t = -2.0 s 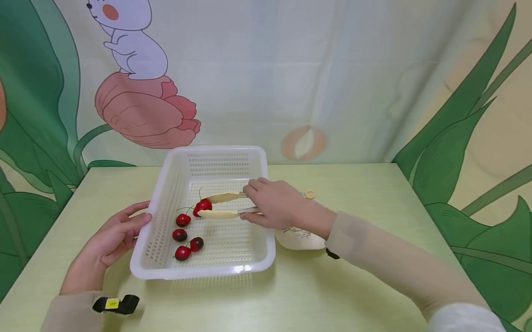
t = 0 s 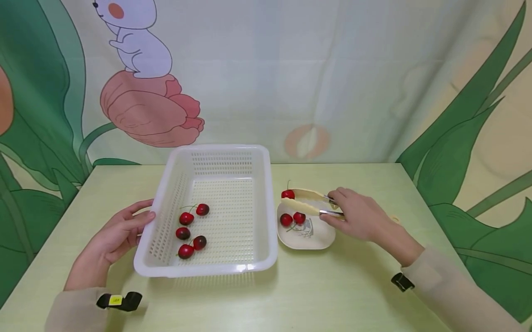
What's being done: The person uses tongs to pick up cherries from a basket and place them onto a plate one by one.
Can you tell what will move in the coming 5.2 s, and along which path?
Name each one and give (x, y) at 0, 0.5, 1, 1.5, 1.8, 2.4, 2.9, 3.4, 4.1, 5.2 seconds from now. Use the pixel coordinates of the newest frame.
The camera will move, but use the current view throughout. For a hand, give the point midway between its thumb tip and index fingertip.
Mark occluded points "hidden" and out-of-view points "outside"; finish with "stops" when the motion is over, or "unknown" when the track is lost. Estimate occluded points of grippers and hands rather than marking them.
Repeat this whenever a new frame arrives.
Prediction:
cream-tipped metal tongs: (329, 207) (336, 216) (336, 218) (337, 211) (332, 203) (317, 188) (298, 184) (274, 189) (251, 191) (235, 201)
bright red cherry: (288, 196) (295, 208) (294, 223) stops
right hand: (312, 204) (318, 212) (319, 213) (319, 208) (315, 201) (301, 189) (284, 184) (265, 189) (246, 192) (230, 202)

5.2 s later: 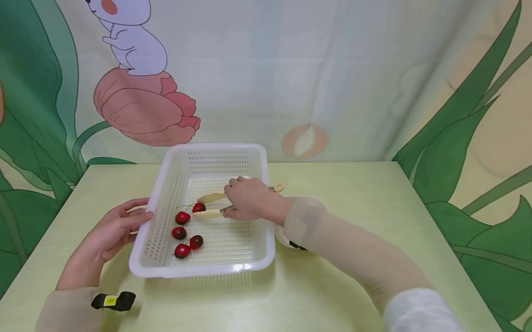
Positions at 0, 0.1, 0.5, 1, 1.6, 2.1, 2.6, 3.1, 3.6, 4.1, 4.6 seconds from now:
cream-tipped metal tongs: (232, 200) (231, 201) (229, 202) (231, 201) (238, 197) (248, 190) (262, 182) (287, 180) (309, 187) (325, 193) (335, 201)
dark red cherry: (199, 208) (199, 208) (199, 208) (201, 206) (206, 200) (213, 192) (223, 180) (248, 174) (269, 177) (287, 181) (297, 191)
right hand: (227, 201) (226, 202) (224, 203) (226, 201) (232, 197) (241, 191) (253, 184) (275, 182) (293, 187) (307, 192) (316, 200)

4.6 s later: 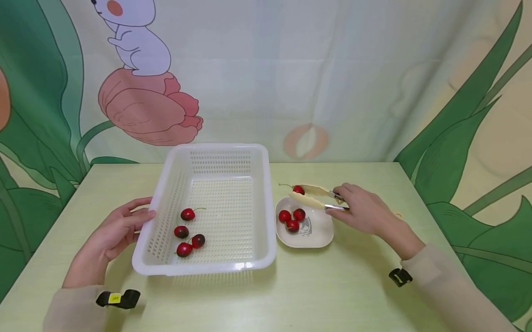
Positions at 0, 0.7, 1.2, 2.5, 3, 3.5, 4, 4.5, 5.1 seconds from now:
cream-tipped metal tongs: (336, 201) (345, 210) (343, 209) (328, 185) (310, 180) (289, 180) (272, 183) (254, 185) (237, 198)
dark red cherry: (298, 191) (309, 205) (311, 209) (315, 222) stops
right hand: (317, 200) (327, 208) (325, 207) (311, 186) (294, 181) (276, 181) (262, 184) (247, 187) (232, 198)

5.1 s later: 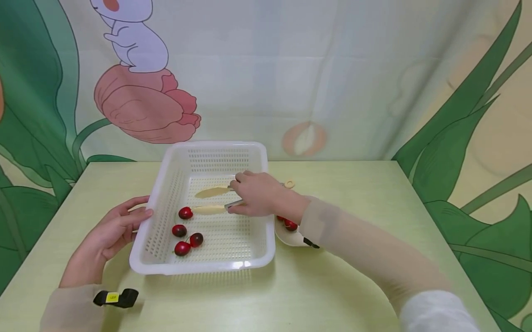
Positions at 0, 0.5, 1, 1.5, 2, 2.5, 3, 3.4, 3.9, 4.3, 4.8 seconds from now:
cream-tipped metal tongs: (235, 196) (226, 203) (222, 206) (217, 208) (218, 209) (221, 206) (227, 200) (238, 194) (253, 193) (271, 189) (295, 183)
red cherry: (185, 213) (185, 213) (185, 213) (185, 213) (185, 214) (188, 210) (192, 202) (202, 194) (215, 191) (233, 183) (258, 172)
right hand: (230, 197) (222, 203) (218, 205) (214, 207) (214, 208) (217, 204) (222, 200) (231, 194) (245, 193) (261, 189) (281, 184)

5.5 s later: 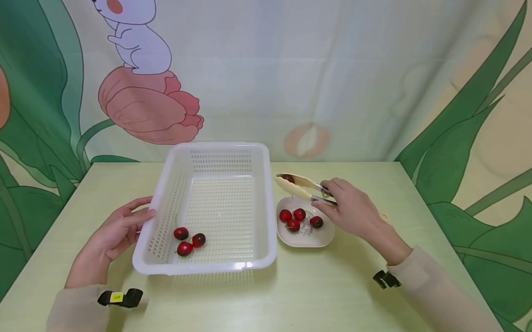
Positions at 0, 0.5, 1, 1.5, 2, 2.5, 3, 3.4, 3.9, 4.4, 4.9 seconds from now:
cream-tipped metal tongs: (322, 195) (332, 203) (330, 205) (327, 203) (320, 192) (304, 186) (288, 184) (276, 187) (258, 197) (247, 208) (239, 219)
red cherry: (287, 179) (299, 193) (300, 198) (307, 209) stops
right hand: (305, 193) (314, 201) (313, 204) (311, 202) (304, 193) (290, 188) (276, 186) (266, 188) (251, 196) (241, 206) (234, 217)

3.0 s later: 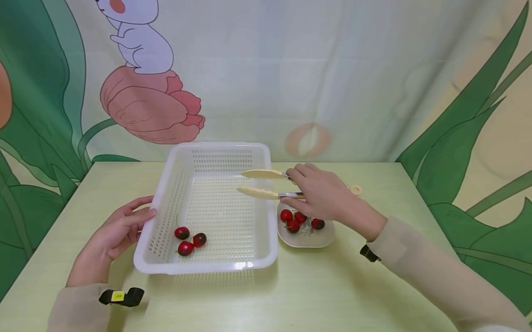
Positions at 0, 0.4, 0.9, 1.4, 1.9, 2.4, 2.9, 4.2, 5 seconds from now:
cream-tipped metal tongs: (289, 184) (277, 188) (259, 197) (247, 208) (239, 219) (237, 221) (236, 221) (250, 205) (269, 193)
red and black cherry: (199, 240) (199, 240) (199, 240) (199, 240) (199, 240) (199, 240) (200, 235) (208, 212) (223, 193)
right hand: (277, 186) (267, 188) (252, 196) (241, 206) (235, 217) (232, 220) (231, 220) (243, 203) (261, 193)

